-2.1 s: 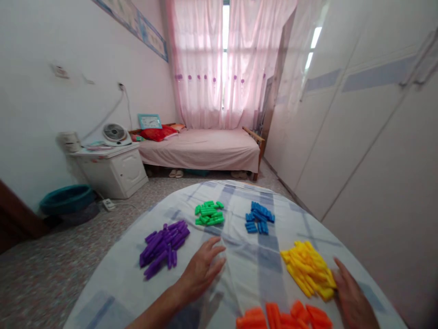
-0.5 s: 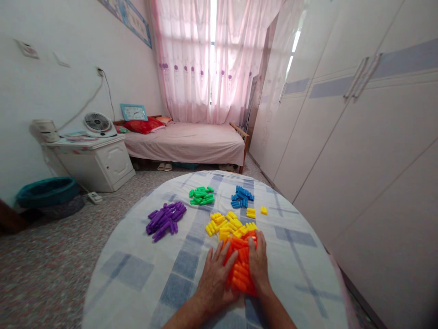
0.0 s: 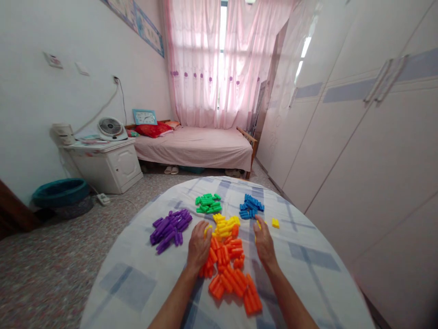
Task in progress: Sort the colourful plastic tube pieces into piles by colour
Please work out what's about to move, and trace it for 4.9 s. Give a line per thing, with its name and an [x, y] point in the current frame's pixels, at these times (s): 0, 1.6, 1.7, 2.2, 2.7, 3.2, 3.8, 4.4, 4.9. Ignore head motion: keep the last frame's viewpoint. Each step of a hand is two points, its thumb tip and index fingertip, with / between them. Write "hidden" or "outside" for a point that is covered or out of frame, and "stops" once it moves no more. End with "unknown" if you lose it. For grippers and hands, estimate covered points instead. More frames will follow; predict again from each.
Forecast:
yellow plastic tube pieces: [227, 226] [223, 225] [222, 226] [211, 227] [212, 231] [216, 237] [216, 244] [218, 234] [218, 234]
blue plastic tube pieces: [251, 207] [231, 207] [229, 207] [221, 215] [221, 215] [221, 215] [227, 245] [234, 257] [234, 257]
green plastic tube pieces: [209, 203] [209, 203] [209, 203] [209, 203] [207, 215] [227, 227] [230, 236] [238, 242] [238, 242]
purple plastic tube pieces: [170, 229] [170, 229] [170, 229] [170, 229] [170, 229] [170, 229] [170, 229] [170, 229] [181, 233]
left hand: [209, 229]/[210, 224] [206, 222]/[208, 219] [204, 221]/[207, 218] [201, 221]/[204, 216] [199, 221]/[194, 215] [201, 220]/[203, 216] [204, 220]/[206, 215] [185, 212]/[188, 206] unknown
right hand: [255, 224]/[254, 216] [238, 206]/[234, 210] [236, 209]/[231, 212] [215, 196]/[212, 194] [200, 210]/[201, 208] [224, 220]/[219, 217] [217, 225]/[215, 216] [275, 242]/[274, 236] [273, 241]/[271, 236]

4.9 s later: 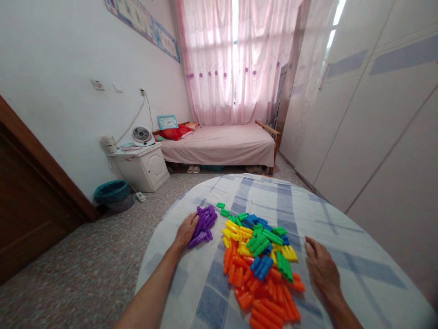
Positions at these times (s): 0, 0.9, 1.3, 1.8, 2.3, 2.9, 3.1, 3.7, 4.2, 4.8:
yellow plastic tube pieces: [238, 238] [238, 238] [238, 238] [238, 238] [238, 238] [248, 221] [250, 222] [251, 235] [251, 235] [250, 224]
orange plastic tube pieces: [260, 289] [260, 289] [260, 289] [260, 289] [260, 289] [264, 304] [264, 307] [256, 300] [257, 286] [259, 274]
blue plastic tube pieces: [262, 255] [262, 255] [262, 255] [262, 255] [262, 255] [264, 281] [266, 298] [268, 324] [259, 250] [257, 254]
green plastic tube pieces: [266, 243] [266, 243] [266, 243] [273, 248] [270, 247] [265, 235] [263, 236] [270, 280] [262, 240] [252, 239]
purple plastic tube pieces: [207, 231] [226, 239] [228, 241] [228, 246] [227, 253] [238, 232] [240, 237] [233, 249] [233, 249] [230, 232]
right hand: [307, 244]/[304, 238] [304, 246]/[302, 241] [304, 247]/[302, 241] [304, 247]/[300, 240] [304, 254]/[299, 247] [261, 245]/[260, 229] [259, 253]/[255, 232] outside/[283, 292] [261, 257]/[257, 238] [279, 227]/[276, 222]

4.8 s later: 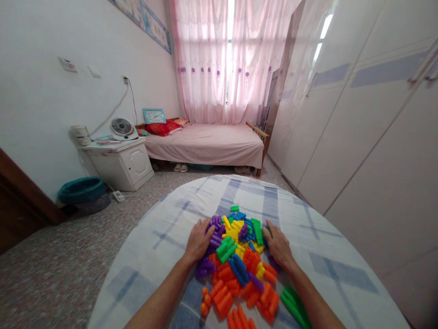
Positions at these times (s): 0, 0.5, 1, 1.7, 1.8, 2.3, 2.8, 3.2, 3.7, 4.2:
yellow plastic tube pieces: [235, 231] [239, 221] [235, 255] [234, 259] [234, 259] [236, 264] [234, 261] [234, 255] [235, 265] [247, 289]
orange plastic tube pieces: [238, 290] [238, 290] [238, 290] [238, 290] [238, 290] [238, 290] [238, 290] [238, 326] [235, 327] outside
blue plastic tube pieces: [240, 262] [243, 267] [239, 265] [251, 244] [250, 243] [243, 288] [251, 278] [247, 273] [251, 273] [251, 306]
green plastic tube pieces: [236, 245] [234, 263] [237, 271] [245, 260] [245, 260] [237, 279] [245, 266] [242, 271] [234, 286] [227, 296]
purple plastic tube pieces: [213, 240] [222, 241] [212, 262] [210, 261] [210, 261] [207, 274] [210, 269] [222, 271] [228, 275] [228, 283]
left hand: [212, 228]/[212, 221] [229, 224]/[232, 219] [213, 239]/[219, 253] [230, 208]/[234, 205] [231, 207]/[238, 206] [242, 237]/[251, 241] [194, 256]/[197, 248] [218, 246]/[222, 237] [235, 244]/[243, 250] outside/[219, 317]
right hand: [264, 232]/[261, 227] [249, 227]/[248, 218] [259, 275]/[253, 257] [242, 210]/[239, 204] [241, 207]/[236, 203] [243, 244]/[237, 228] [292, 283]/[291, 261] [265, 254]/[262, 240] [249, 245]/[243, 237] outside/[262, 315]

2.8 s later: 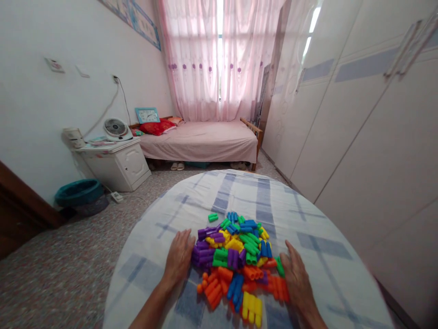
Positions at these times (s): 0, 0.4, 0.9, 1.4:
yellow plastic tube pieces: [231, 243] [231, 237] [232, 245] [243, 262]
orange plastic tube pieces: [240, 283] [234, 286] [233, 289] [236, 294]
blue plastic tube pieces: [246, 256] [243, 252] [245, 249] [246, 276]
green plastic tube pieces: [242, 247] [238, 250] [231, 261] [226, 270]
purple plastic tube pieces: [211, 251] [221, 251] [226, 253] [226, 258]
left hand: [196, 240]/[198, 235] [216, 230]/[220, 223] [231, 226]/[238, 231] outside/[219, 284]
right hand: [281, 256]/[281, 239] [257, 234]/[256, 224] [243, 227]/[238, 221] outside/[255, 280]

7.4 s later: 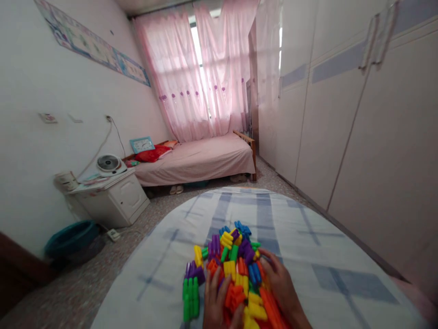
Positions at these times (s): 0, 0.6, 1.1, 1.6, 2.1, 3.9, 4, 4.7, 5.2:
yellow plastic tube pieces: [241, 281] [239, 320] outside outside [241, 326] [215, 250] [216, 253] [208, 273] [208, 273]
orange plastic tube pieces: [243, 288] [253, 312] [256, 319] [258, 308] [251, 293] [246, 277] [247, 277] [246, 286] [246, 286]
blue plastic tube pieces: [243, 253] [239, 286] [226, 300] [229, 325] outside [223, 293] [223, 296] [220, 295] [220, 295]
green plastic tube pieces: [222, 270] [222, 270] [222, 270] [222, 270] [222, 270] [233, 259] [235, 263] [240, 276] [240, 276]
purple plastic tube pieces: [216, 251] [216, 251] [216, 251] [216, 251] [216, 251] [206, 234] [206, 234] [209, 258] [209, 258]
left hand: [235, 300]/[232, 279] [219, 290]/[220, 268] [209, 286]/[210, 266] [214, 300]/[215, 278] outside/[233, 325] [204, 248]/[204, 240] [206, 247]/[206, 239] [175, 263]/[189, 257] [199, 228]/[204, 222]
right hand: [261, 258]/[256, 251] [244, 265]/[239, 250] [235, 273]/[229, 266] [265, 297]/[267, 276] outside/[273, 309] [232, 228]/[229, 229] [230, 228]/[226, 228] [273, 280]/[268, 266] [254, 239]/[253, 228]

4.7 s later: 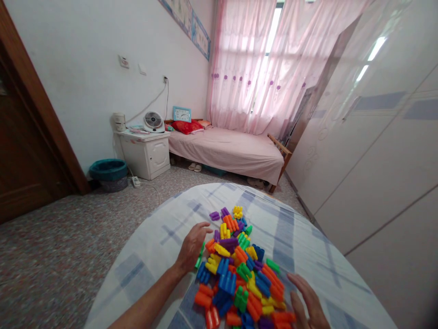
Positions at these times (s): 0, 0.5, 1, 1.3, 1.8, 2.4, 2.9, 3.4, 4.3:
yellow plastic tube pieces: [229, 259] [229, 259] [229, 259] [224, 263] [246, 275] [241, 266] [244, 254] [247, 266] [250, 253]
orange plastic tube pieces: [244, 291] [244, 291] [244, 291] [244, 293] [239, 294] [238, 283] [232, 287] [236, 303] [239, 280]
blue plastic tube pieces: [227, 280] [227, 280] [227, 280] [224, 289] [222, 304] [222, 303] [222, 300] [222, 313] [223, 284]
green plastic tube pieces: [242, 273] [242, 273] [242, 273] [246, 293] [242, 303] [239, 306] outside [236, 327] [229, 307]
purple plastic tube pieces: [227, 243] [227, 243] [227, 243] [224, 257] [226, 263] [232, 255] [230, 242] [236, 241] [236, 241]
left hand: [204, 232]/[214, 233] [219, 212]/[225, 209] [239, 211]/[244, 217] [246, 222]/[252, 227] [210, 267]/[217, 253] [221, 267]/[222, 254] [221, 256]/[223, 246] outside/[220, 280] [234, 320]/[232, 272]
right hand: [291, 294]/[285, 279] [274, 248]/[273, 237] [243, 217]/[238, 217] [245, 234]/[240, 234] [284, 309]/[279, 287] [271, 279]/[270, 263] [235, 286]/[235, 264] outside/[268, 317] [247, 314]/[264, 283]

